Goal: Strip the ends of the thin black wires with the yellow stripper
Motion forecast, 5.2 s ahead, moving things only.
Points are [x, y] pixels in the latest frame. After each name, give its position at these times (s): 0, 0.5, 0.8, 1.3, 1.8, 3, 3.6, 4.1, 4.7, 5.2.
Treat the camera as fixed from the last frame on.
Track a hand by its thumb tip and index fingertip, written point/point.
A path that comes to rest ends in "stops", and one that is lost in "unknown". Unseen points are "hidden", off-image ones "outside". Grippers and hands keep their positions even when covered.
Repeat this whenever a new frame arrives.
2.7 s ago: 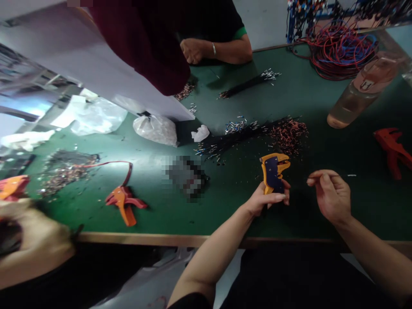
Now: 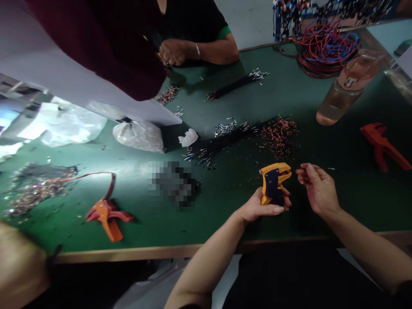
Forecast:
yellow and blue wire stripper: [272, 184] [273, 184] [271, 183] [271, 185] [248, 171] [254, 165] [274, 178] [274, 178] [263, 172] [256, 168]
thin black wire: [309, 168] [308, 169] [308, 169] [316, 172] [299, 174] [310, 169] [316, 162] [313, 163] [316, 162] [307, 172]
left hand: [283, 212]/[288, 196] [284, 211]/[286, 200] [287, 205]/[281, 204] [290, 206]/[282, 208] [265, 192]/[269, 175] [269, 198]/[273, 175] [283, 214]/[288, 192] [286, 206]/[283, 199] [277, 201]/[277, 192] [272, 197]/[279, 177]
right hand: [305, 163]/[301, 167] [303, 164]/[300, 169] [303, 165]/[300, 170] [305, 169]/[299, 172] [293, 177]/[288, 187] [303, 171]/[300, 178] [313, 160]/[304, 164] [310, 161]/[302, 165] [312, 160]/[303, 164] [297, 171]/[293, 173]

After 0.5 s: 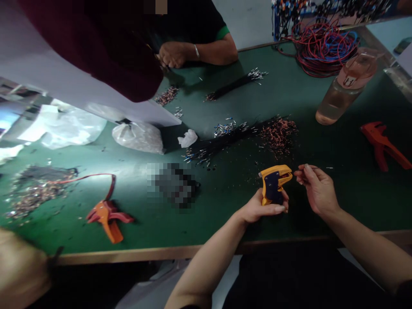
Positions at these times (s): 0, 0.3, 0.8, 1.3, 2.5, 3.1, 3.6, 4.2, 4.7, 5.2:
yellow and blue wire stripper: [273, 185] [271, 184] [271, 185] [247, 172] [254, 165] [274, 178] [274, 179] [263, 172] [256, 168] [267, 172]
thin black wire: [308, 169] [308, 169] [316, 172] [299, 174] [309, 169] [315, 162] [313, 163] [315, 162] [307, 172] [323, 181]
left hand: [284, 211]/[286, 200] [287, 205]/[281, 204] [289, 206]/[282, 208] [265, 193]/[269, 175] [268, 198]/[273, 175] [283, 214]/[288, 192] [286, 206]/[283, 199] [277, 201]/[277, 192] [272, 197]/[279, 177] [281, 207]/[285, 181]
right hand: [302, 164]/[300, 169] [303, 165]/[300, 170] [304, 169]/[299, 172] [293, 177]/[288, 187] [303, 171]/[300, 178] [312, 160]/[304, 164] [310, 161]/[302, 165] [311, 160]/[302, 164] [297, 171]/[292, 173] [302, 175]/[301, 178]

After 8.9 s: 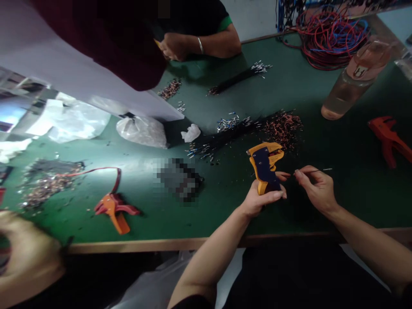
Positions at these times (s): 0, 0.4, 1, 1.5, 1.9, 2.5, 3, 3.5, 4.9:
yellow and blue wire stripper: [264, 167] [261, 163] [279, 173] [281, 175] [278, 174] [268, 168] [269, 168] [274, 170] [268, 170]
thin black wire: [309, 172] [312, 168] [313, 158] [313, 159] [311, 159] [315, 158] [324, 169] [308, 191] [308, 192]
left hand: [282, 195]/[284, 182] [279, 190]/[282, 175] [287, 208]/[294, 187] [290, 206]/[294, 190] [290, 200]/[289, 193] [285, 194]/[281, 189] [284, 199]/[285, 179] [289, 200]/[288, 182] [286, 186]/[275, 193]
right hand: [293, 171]/[293, 178] [300, 166]/[298, 169] [313, 156]/[309, 161] [312, 156]/[307, 162] [310, 156]/[307, 163] [312, 155]/[309, 162] [308, 168]/[305, 173] [292, 185]/[289, 187] [293, 186]/[289, 187]

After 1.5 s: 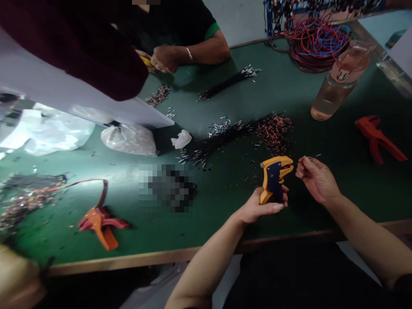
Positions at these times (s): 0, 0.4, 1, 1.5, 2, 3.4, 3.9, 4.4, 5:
yellow and blue wire stripper: [274, 178] [271, 177] [261, 171] [262, 171] [266, 173] [260, 173] [269, 175] [273, 179] [273, 183]
thin black wire: [304, 160] [302, 160] [306, 159] [315, 170] [300, 193] [300, 193] [306, 162] stops
left hand: [283, 209]/[288, 192] [283, 202]/[282, 195] [277, 197]/[274, 192] [278, 201]/[278, 181] [282, 203]/[281, 184] [279, 188]/[270, 196] [279, 210]/[285, 189] [283, 214]/[287, 193] [287, 207]/[280, 205]
right hand: [302, 157]/[299, 163] [301, 157]/[299, 164] [303, 157]/[300, 163] [299, 170]/[297, 175] [285, 187]/[282, 190] [286, 188]/[282, 190] [304, 158]/[301, 165] [302, 159]/[298, 167] [300, 161]/[297, 168]

